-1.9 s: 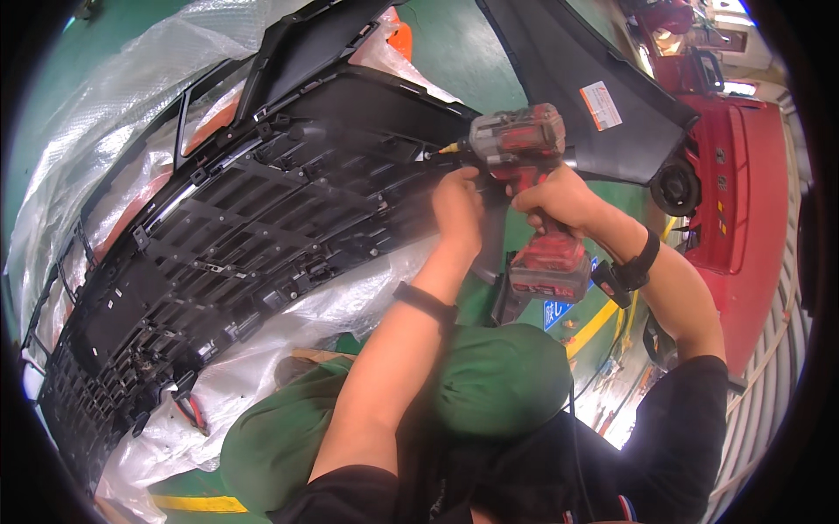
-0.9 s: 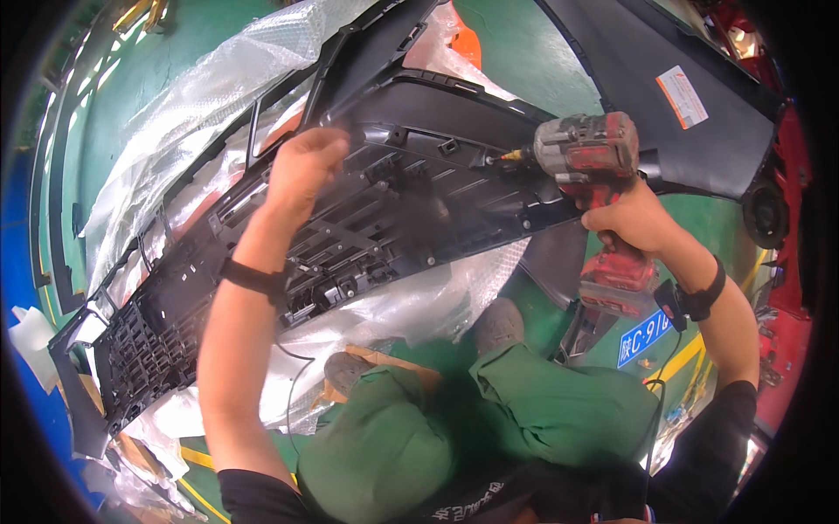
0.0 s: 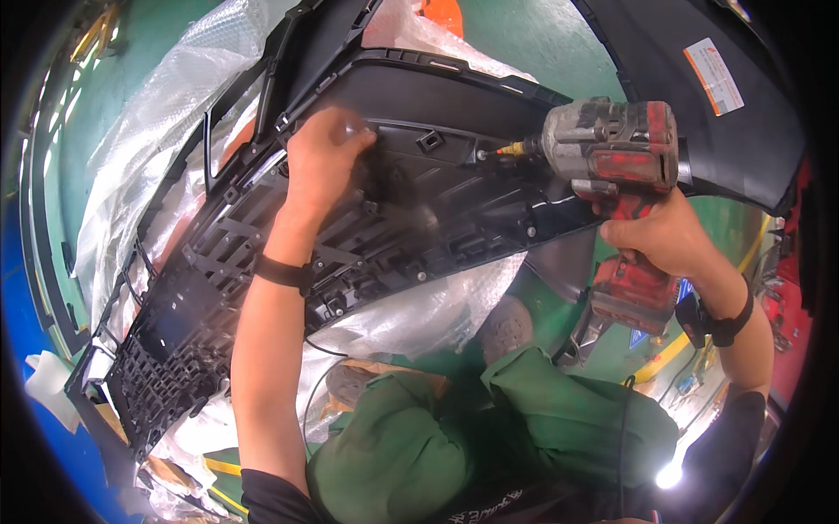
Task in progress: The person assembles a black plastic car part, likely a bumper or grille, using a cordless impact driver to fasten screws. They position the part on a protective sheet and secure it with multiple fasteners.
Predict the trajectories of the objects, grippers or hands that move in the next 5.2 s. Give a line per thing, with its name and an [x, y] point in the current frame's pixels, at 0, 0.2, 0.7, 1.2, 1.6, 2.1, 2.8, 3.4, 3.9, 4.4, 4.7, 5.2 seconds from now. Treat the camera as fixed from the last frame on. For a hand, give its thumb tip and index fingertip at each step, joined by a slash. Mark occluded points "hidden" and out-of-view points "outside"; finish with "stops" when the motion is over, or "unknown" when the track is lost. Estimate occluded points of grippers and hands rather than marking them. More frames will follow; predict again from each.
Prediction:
red and grey cordless impact driver: [623, 194] [623, 194] [622, 195] [635, 206] [551, 154] [489, 140] [485, 135] [450, 167] [447, 157] [457, 153] [450, 133] [454, 133]
yellow screwdriver bit with socket adapter: [513, 149] [512, 150] [514, 149] [522, 140] [429, 114] [392, 113] [397, 111] [396, 114] [389, 114] [362, 124] stops
left hand: [366, 136]/[356, 128] [365, 135]/[359, 127] [370, 143]/[345, 112] [515, 155]/[507, 140] [457, 133]/[419, 104] [426, 134]/[387, 105] [433, 128]/[392, 104] [433, 127]/[402, 103] [425, 125]/[391, 100] [291, 153]/[282, 135] [265, 163]/[267, 154] [276, 166]/[279, 161]
right hand: [607, 228]/[596, 191] [610, 234]/[597, 200] [607, 231]/[590, 192] [608, 239]/[602, 193] [529, 203]/[522, 160] [469, 188]/[473, 158] [475, 173]/[465, 133] [425, 184]/[440, 182] [428, 182]/[438, 178] [434, 176]/[445, 171] [426, 156]/[440, 150] [429, 160]/[445, 164]

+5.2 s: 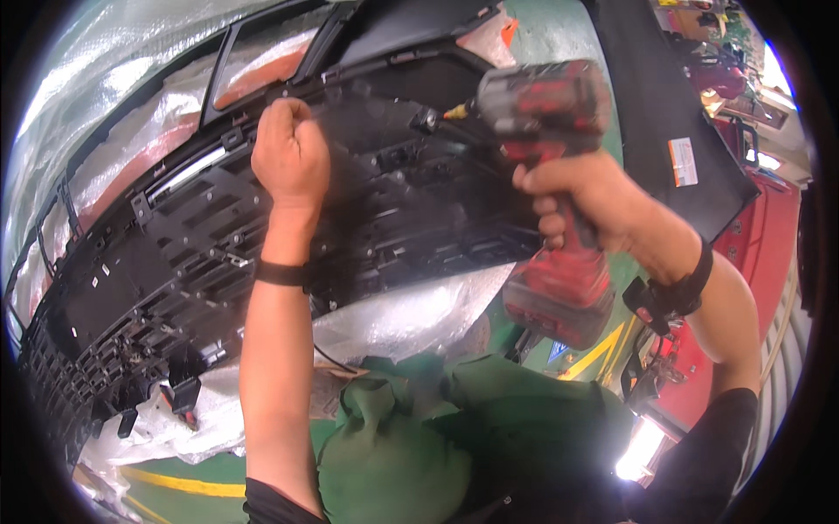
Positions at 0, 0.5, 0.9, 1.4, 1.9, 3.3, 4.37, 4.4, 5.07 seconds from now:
red and grey cordless impact driver: [553, 164] [553, 195] [561, 215] [590, 268] [595, 286] [547, 297] [537, 300] [536, 300] [541, 289]
yellow screwdriver bit with socket adapter: [456, 113] [476, 123] [491, 134] [535, 186] [537, 212] [458, 272] [457, 273] [456, 273] [460, 262]
left hand: [300, 119]/[306, 114] [377, 268]/[381, 252] [384, 257]/[383, 250] [422, 279]/[416, 271] [424, 268]/[411, 266] [418, 274]/[424, 267] [395, 280]/[393, 244] [394, 280]/[393, 244] [299, 217]/[302, 187]
right hand: [525, 177]/[529, 183] [538, 188]/[522, 191] [555, 213]/[532, 212] [585, 287]/[561, 268] [578, 311]/[567, 278] [539, 332]/[532, 306] [527, 322]/[526, 307] [524, 322]/[524, 307] [531, 315]/[518, 292]

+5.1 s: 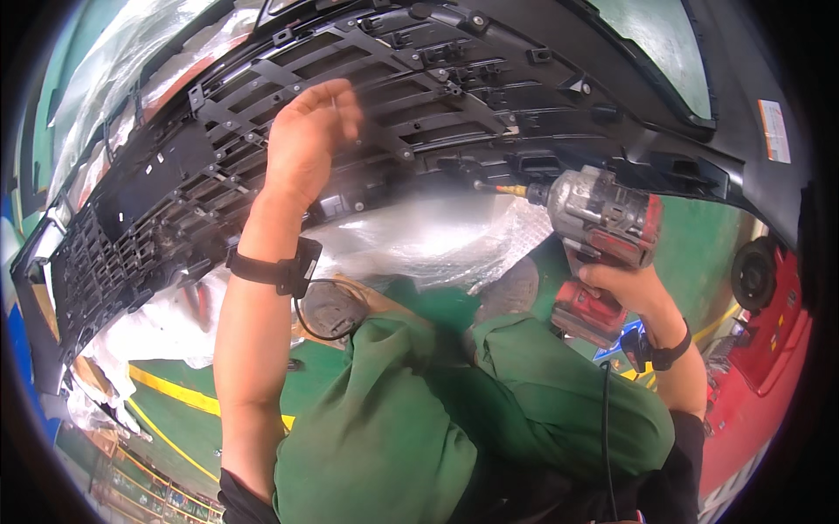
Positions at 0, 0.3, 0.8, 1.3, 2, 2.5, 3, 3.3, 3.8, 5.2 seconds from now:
red and grey cordless impact driver: [603, 242] [611, 257] [541, 261] [496, 267] [489, 265] [515, 271] [508, 281] [501, 274] [491, 268] [459, 256]
yellow screwdriver bit with socket adapter: [513, 191] [527, 204] [436, 216] hidden hidden [395, 248] [410, 241] [408, 229] [401, 219] hidden
left hand: [338, 108]/[348, 85] [290, 67]/[310, 62] [301, 218]/[319, 234] [399, 226]/[398, 234] [373, 212]/[369, 217] [376, 245]/[382, 249] [392, 232]/[401, 240] [390, 222]/[405, 225] [397, 219]/[418, 220] [381, 217]/[408, 215]
right hand: [586, 272]/[576, 241] [586, 293]/[580, 258] [526, 307]/[510, 277] [491, 308]/[490, 291] [479, 296]/[480, 275] [505, 301]/[486, 285] [502, 320]/[485, 285] [491, 310]/[476, 283] [480, 308]/[463, 274] [461, 298]/[443, 254]

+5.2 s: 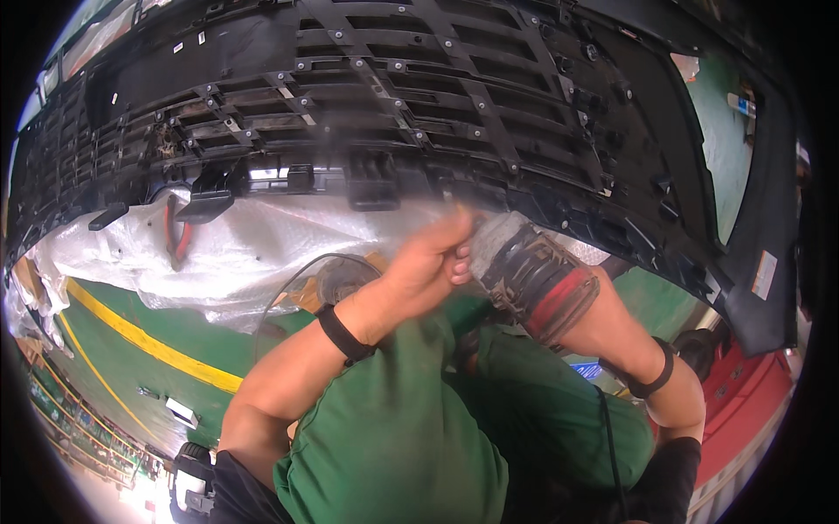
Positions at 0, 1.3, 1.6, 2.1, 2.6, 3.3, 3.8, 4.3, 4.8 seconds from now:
red and grey cordless impact driver: [531, 280] [517, 263] [521, 263] [528, 261] [579, 305] [606, 305] [601, 293] [609, 288] [681, 250]
yellow screwdriver bit with socket adapter: hidden [455, 202] [457, 203] [463, 206] [507, 265] [552, 253] [541, 240] [552, 228] [641, 128]
left hand: [457, 212]/[483, 220] [444, 246]/[451, 255] [442, 248]/[451, 254] [450, 198]/[461, 212] [491, 267]/[502, 271] [526, 121]/[517, 113] [544, 3]/outside [541, 16]/[539, 6] [545, 21]/[546, 11]
right hand: [520, 318]/[516, 273] [512, 298]/[511, 270] [517, 299]/[511, 283] [513, 294]/[516, 277] [561, 334]/[562, 296] [580, 327]/[583, 294] [578, 319]/[581, 281] [586, 313]/[588, 276] [661, 272]/[652, 224]

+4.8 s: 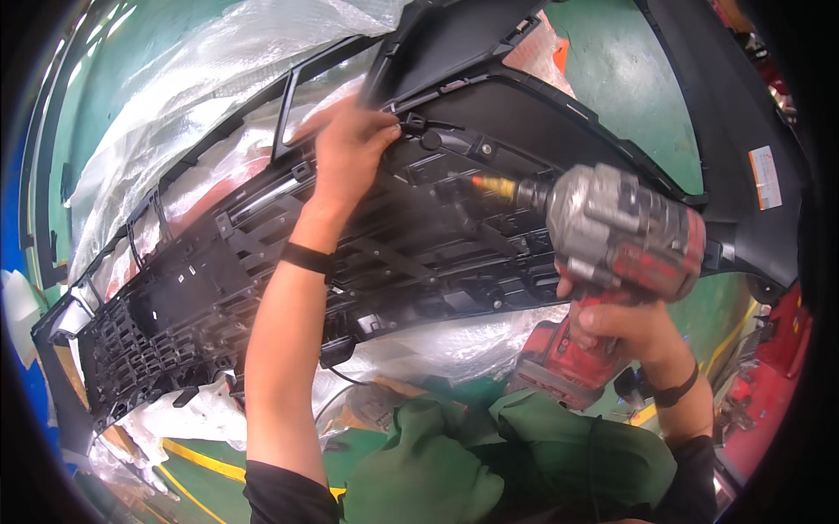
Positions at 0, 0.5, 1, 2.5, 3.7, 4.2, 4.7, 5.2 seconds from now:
red and grey cordless impact driver: [610, 275] [531, 163] [512, 152] [506, 124] [510, 143] [514, 150] [584, 222] [591, 327]
yellow screwdriver bit with socket adapter: [499, 187] [405, 117] [401, 117] [398, 120] [400, 125] [405, 121] [470, 113] [491, 291]
left hand: [395, 131]/[391, 120] [400, 133]/[402, 120] [399, 133]/[401, 120] [357, 122]/[373, 108] [281, 153]/[289, 139] [254, 215]/[265, 197] [279, 207]/[281, 193] [372, 163]/[375, 151]
right hand: [584, 317]/[564, 268] [510, 203]/[504, 184] [497, 184]/[491, 176] [502, 163]/[495, 152] [493, 171]/[504, 174] [491, 152]/[486, 159] [588, 232]/[548, 221] [573, 369]/[554, 330]

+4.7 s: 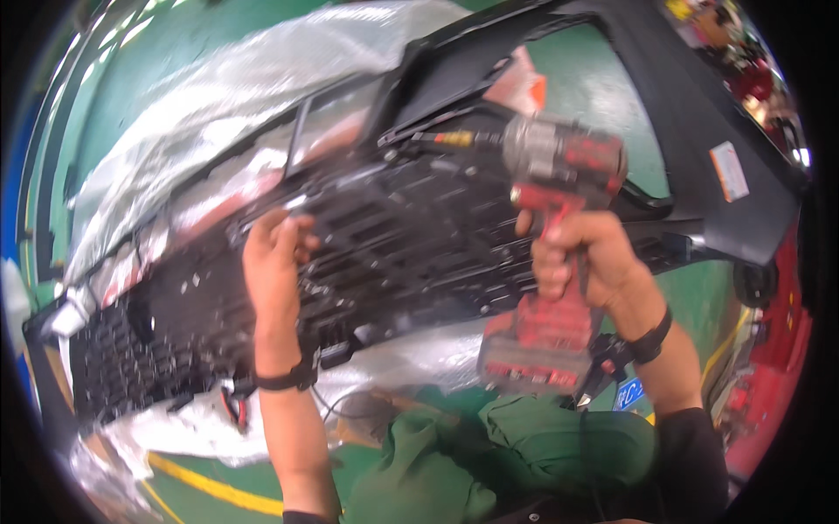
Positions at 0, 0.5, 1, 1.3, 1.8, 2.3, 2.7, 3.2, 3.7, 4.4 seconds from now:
red and grey cordless impact driver: [553, 223] [573, 326] [513, 375] [489, 380] [463, 378] [473, 368] [461, 379] [468, 380] [462, 376] [461, 376]
yellow screwdriver bit with socket adapter: [455, 138] [478, 297] [446, 392] hidden hidden hidden hidden hidden hidden hidden
left hand: [288, 220]/[289, 209] [373, 183]/[375, 173] [365, 234]/[368, 227] [357, 255]/[360, 251] [317, 289]/[323, 279] [292, 293]/[293, 288] [280, 298]/[284, 291] [248, 281]/[251, 275] [250, 284]/[254, 281] [252, 296]/[256, 291]
right hand: [557, 230]/[523, 225] [559, 365]/[538, 330] [534, 402]/[518, 378] [509, 400]/[502, 388] [476, 393]/[481, 391] [478, 381]/[469, 377] [472, 390]/[465, 391] [476, 392]/[467, 389] [470, 387]/[456, 388] [467, 384]/[471, 370]

